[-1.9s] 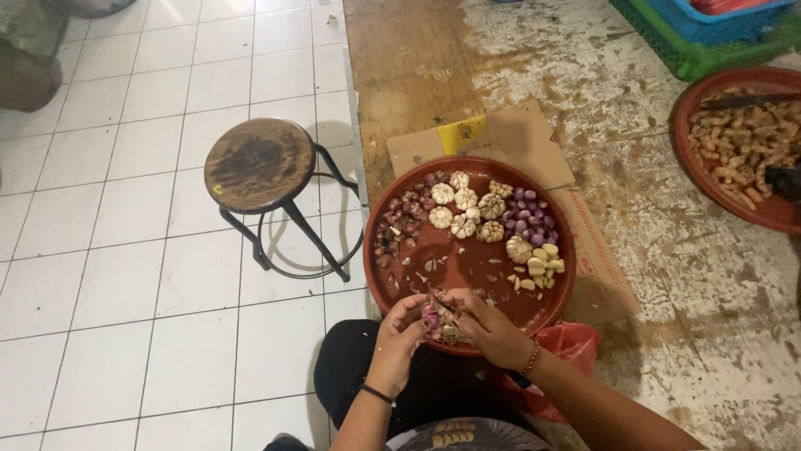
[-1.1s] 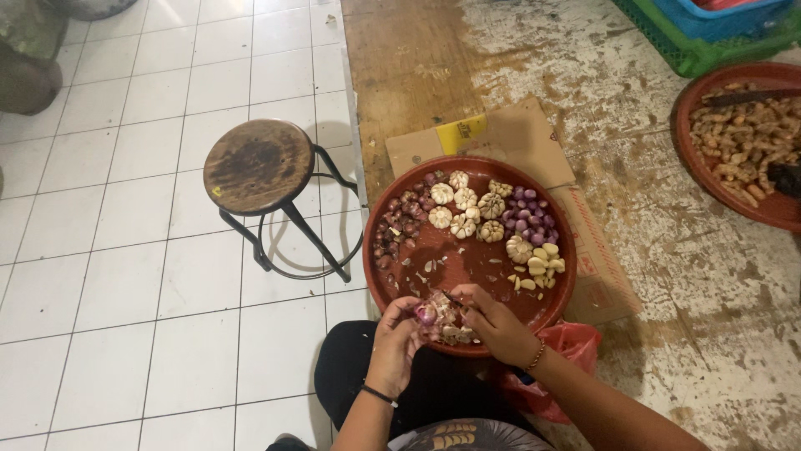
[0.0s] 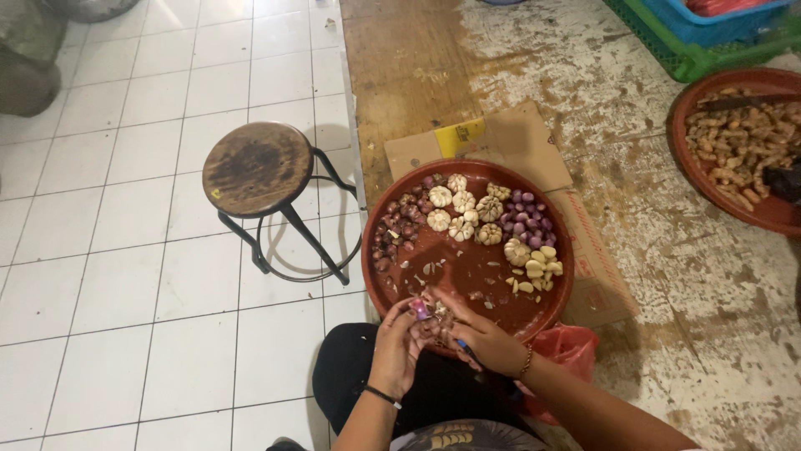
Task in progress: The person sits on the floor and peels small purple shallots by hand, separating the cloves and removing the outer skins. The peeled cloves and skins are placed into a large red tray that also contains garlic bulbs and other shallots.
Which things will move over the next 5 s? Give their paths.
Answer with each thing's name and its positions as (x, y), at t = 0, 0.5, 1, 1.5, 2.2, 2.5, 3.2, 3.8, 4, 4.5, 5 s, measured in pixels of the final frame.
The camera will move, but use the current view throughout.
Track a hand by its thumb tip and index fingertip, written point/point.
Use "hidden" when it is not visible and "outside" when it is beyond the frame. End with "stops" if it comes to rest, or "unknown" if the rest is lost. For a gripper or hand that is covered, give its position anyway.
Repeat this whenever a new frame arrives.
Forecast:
small knife with blue and black handle: (462, 345) (448, 338) (433, 330) (426, 331) (425, 327) (449, 343) (434, 328) (435, 329) (436, 327) (436, 326) (460, 345)
left hand: (413, 312)/(420, 299) (405, 315)/(414, 301) (411, 318)/(412, 299) (409, 321)/(412, 311) (407, 321)/(413, 315) (407, 321)/(414, 311) (419, 320)/(427, 314) stops
right hand: (457, 331)/(436, 294) (461, 315)/(445, 289) (442, 341)/(430, 311) (432, 341)/(425, 309) (433, 339)/(427, 313) (446, 326)/(431, 312) (448, 340)/(436, 313) (448, 343)/(435, 316) (449, 339)/(437, 316) (450, 338)/(439, 315) (457, 327)/(439, 314)

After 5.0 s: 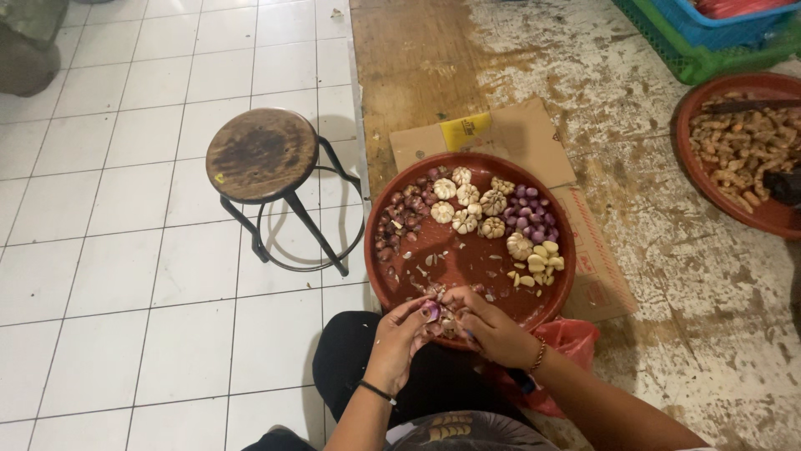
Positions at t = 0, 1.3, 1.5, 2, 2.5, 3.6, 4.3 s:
small knife with blue and black handle: (466, 333) (463, 339) (470, 336) (479, 331) (468, 311) (425, 345) (396, 377)
small purple shallot: (431, 311) (427, 311) (428, 312) (428, 313) (438, 319) (401, 311) (372, 345)
left hand: (427, 309)/(435, 299) (435, 323)/(432, 293) (428, 321)/(425, 297) (437, 323)/(430, 295) (447, 332)/(447, 313) (399, 318)/(397, 303) (376, 350)/(370, 337)
right hand: (463, 316)/(445, 303) (459, 325)/(438, 297) (463, 319)/(444, 292) (466, 314)/(454, 282) (449, 318)/(440, 305) (414, 326)/(404, 307) (386, 359)/(378, 348)

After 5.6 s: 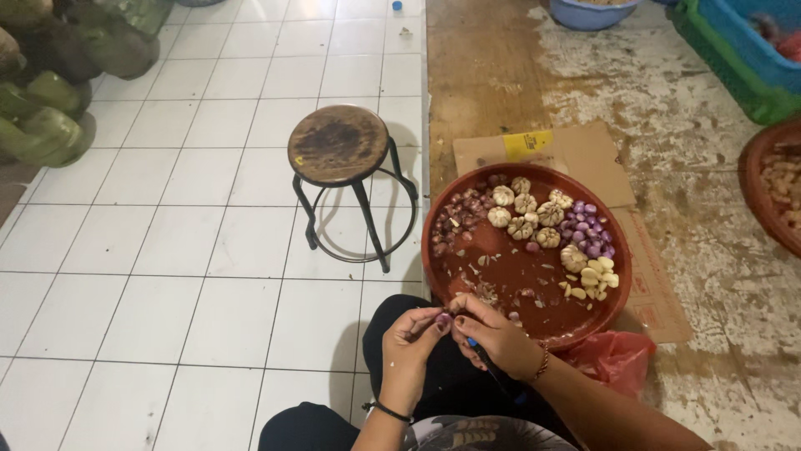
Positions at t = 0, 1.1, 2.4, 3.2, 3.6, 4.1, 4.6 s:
small knife with blue and black handle: (474, 347) (494, 312) (476, 337) (495, 283) (514, 305) (498, 316) (595, 235)
small purple shallot: (443, 321) (440, 307) (451, 312) (449, 315) (465, 321) (476, 325) (584, 236)
left hand: (440, 324)/(442, 314) (438, 311)/(438, 299) (450, 317)/(453, 300) (445, 321)/(451, 302) (461, 321)/(459, 312) (478, 326)/(480, 324) (450, 299)/(458, 295)
right hand: (458, 318)/(452, 322) (482, 312)/(480, 290) (469, 316)/(454, 311) (503, 295)/(496, 284) (506, 315)/(509, 290) (491, 331)/(484, 310) (580, 231)/(594, 222)

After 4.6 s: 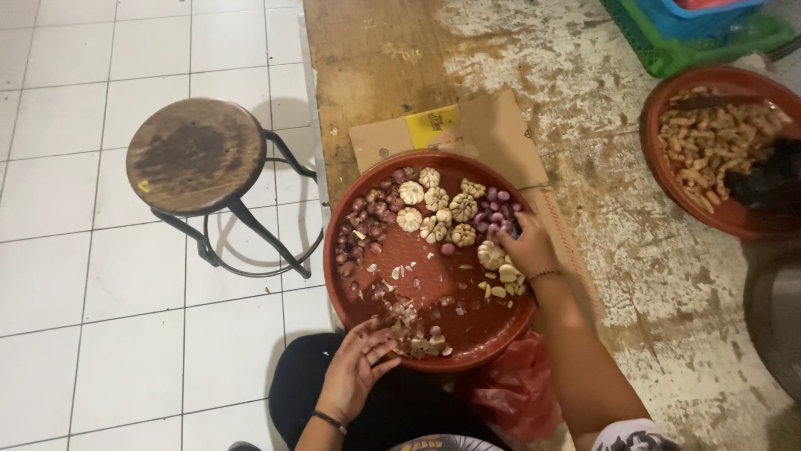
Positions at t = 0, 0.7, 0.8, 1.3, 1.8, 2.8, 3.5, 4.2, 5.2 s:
small knife with blue and black handle: (513, 228) (437, 256) (416, 291) (377, 398) (321, 388) (323, 426) (374, 435) (339, 416) (340, 397)
small purple shallot: (448, 249) (413, 278) (404, 285) (308, 390) (297, 406) (307, 401) (314, 396) (318, 397) (337, 400)
left hand: (363, 332)/(376, 321) (374, 339)/(380, 323) (371, 342)/(379, 324) (300, 392)/(302, 371) (289, 413)/(282, 384) (310, 410)/(303, 382) (315, 407)/(314, 372) (299, 392)/(319, 378) (323, 391)/(339, 374)
right hand: (498, 227)/(512, 213) (433, 269)/(437, 259) (403, 307)/(406, 296) (357, 361)/(331, 355) (344, 416)/(328, 382) (330, 442)/(320, 410) (341, 405)/(329, 402) (344, 433)/(333, 396) (345, 403)/(345, 397)

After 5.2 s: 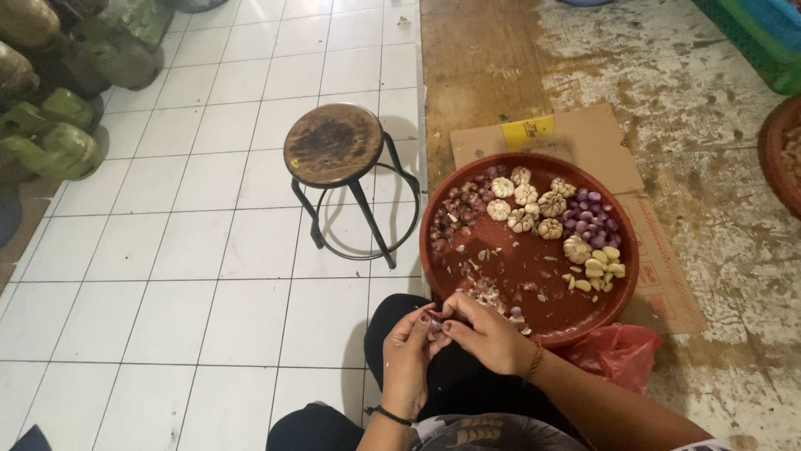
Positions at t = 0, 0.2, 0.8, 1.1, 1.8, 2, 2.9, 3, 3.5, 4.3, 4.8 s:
small knife with blue and black handle: (441, 317) (484, 351) (505, 324) (487, 282) (471, 313) (471, 311) (492, 300) (495, 293) (472, 305) (491, 304) (477, 304)
small purple shallot: (434, 324) (437, 319) (442, 316) (442, 311) (452, 309) (451, 309) (454, 307) (454, 308) (459, 304) stops
left hand: (423, 315)/(436, 307) (445, 329)/(440, 304) (437, 322)/(444, 304) (439, 317)/(440, 301) (458, 315)/(454, 296) (458, 316)/(455, 296) (456, 317)/(454, 295) (455, 318)/(448, 293) (464, 311)/(458, 298) stops
right hand: (445, 321)/(444, 319) (457, 321)/(450, 327) (487, 289)/(477, 289) (491, 292)/(498, 286) (477, 323)/(469, 297) (478, 321)/(468, 298) (489, 300)/(480, 285) (493, 301)/(485, 282) (477, 316)/(472, 295) (490, 299)/(481, 284) (484, 312)/(470, 298)

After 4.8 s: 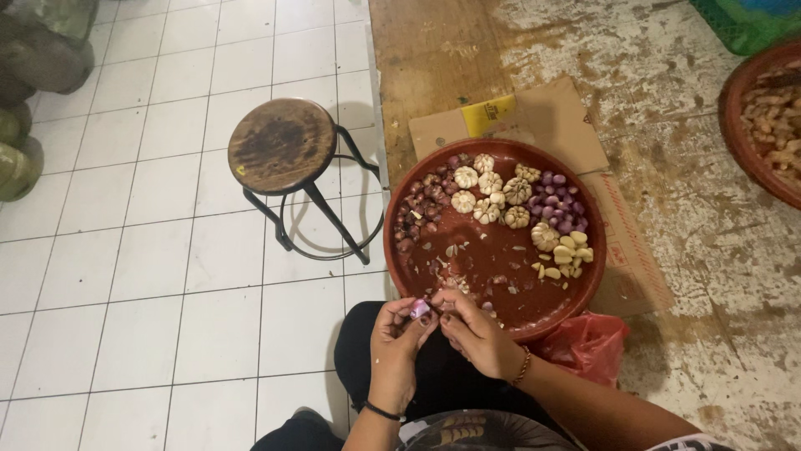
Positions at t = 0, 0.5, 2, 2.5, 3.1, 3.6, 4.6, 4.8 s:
small knife with blue and black handle: (438, 311) (460, 301) (442, 321) stops
right hand: (445, 319)/(431, 304) (456, 310)/(447, 292) (454, 331)/(438, 312) stops

